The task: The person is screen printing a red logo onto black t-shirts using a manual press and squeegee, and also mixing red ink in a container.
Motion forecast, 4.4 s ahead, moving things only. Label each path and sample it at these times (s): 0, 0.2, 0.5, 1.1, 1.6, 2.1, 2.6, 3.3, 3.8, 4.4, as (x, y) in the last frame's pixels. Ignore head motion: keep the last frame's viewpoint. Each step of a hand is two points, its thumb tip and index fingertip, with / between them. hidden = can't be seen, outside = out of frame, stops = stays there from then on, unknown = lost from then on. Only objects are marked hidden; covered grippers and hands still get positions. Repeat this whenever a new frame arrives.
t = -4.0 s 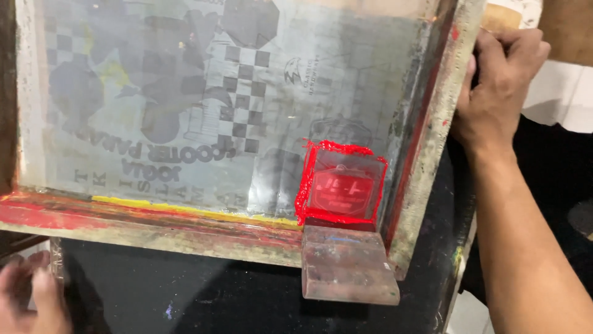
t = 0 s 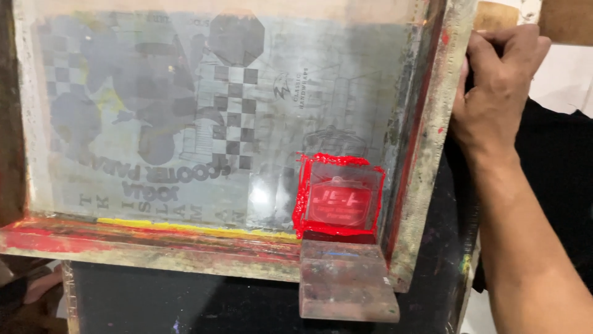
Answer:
screen printing frame: (227, 116) (227, 116) (227, 116) (204, 119) (195, 122) (161, 142) (163, 147) (143, 157) (154, 142) (151, 144)
small squeegee: (347, 276) (347, 276) (347, 276) (347, 276) (347, 276) (347, 276) (345, 254) (346, 244) (342, 256) (356, 186)
black printing board: (255, 299) (250, 298) (246, 297) (251, 295) (253, 292) (260, 286) stops
right hand: (471, 54)/(461, 47) (467, 49)/(458, 44) (469, 51)/(465, 36) (471, 52)/(474, 30) (469, 55)/(472, 35) (565, 136)/(542, 171) (357, 275)/(351, 245) (369, 272)/(352, 246) (362, 282)/(349, 254) (361, 202)/(363, 192)

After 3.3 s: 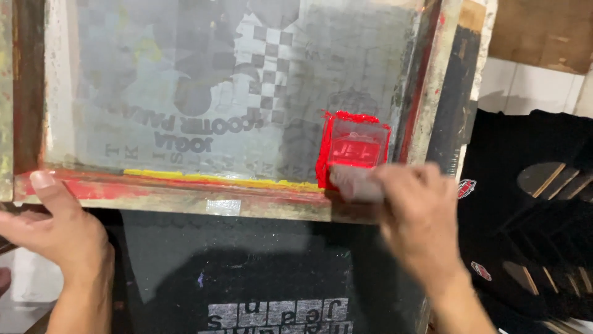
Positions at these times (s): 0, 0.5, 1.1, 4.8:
screen printing frame: (232, 74) (235, 66) (235, 66) outside
small squeegee: (363, 184) (362, 192) (375, 131) hidden
left hand: (35, 177)/outside (40, 177)/(7, 189) (38, 175)/(28, 185) (193, 177)/(178, 124)
right hand: (386, 202)/(374, 179) (381, 209)/(372, 184) (382, 141)/(385, 132) unknown

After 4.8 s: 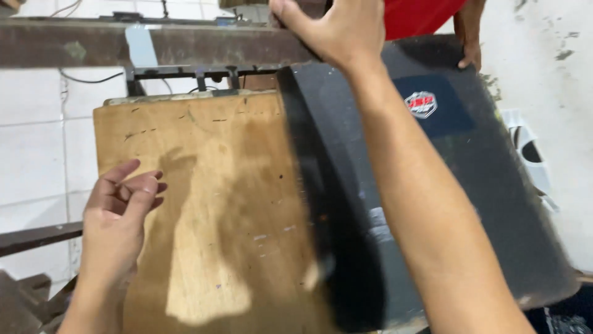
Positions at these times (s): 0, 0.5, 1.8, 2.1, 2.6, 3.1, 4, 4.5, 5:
screen printing frame: (158, 37) (174, 73) (225, 124) (232, 135) (192, 162) (174, 146) (236, 152) (345, 282) (345, 282)
small squeegee: hidden (300, 68) (284, 195) stops
blue cable: hidden hidden hidden hidden (408, 326) (459, 318) (295, 267) (342, 294) (342, 294)
left hand: (148, 183)/(137, 165) (144, 142)/(149, 142) (182, 221)/(176, 231) (185, 222)/(183, 224) (193, 217)/(186, 238) (205, 215)/(194, 225) (149, 216)/(144, 231) unknown
right hand: outside (277, 80)/(304, 46) (357, 310)/(351, 304) (354, 297)/(346, 284) outside outside/(587, 297) (267, 283)/(270, 267) outside outside

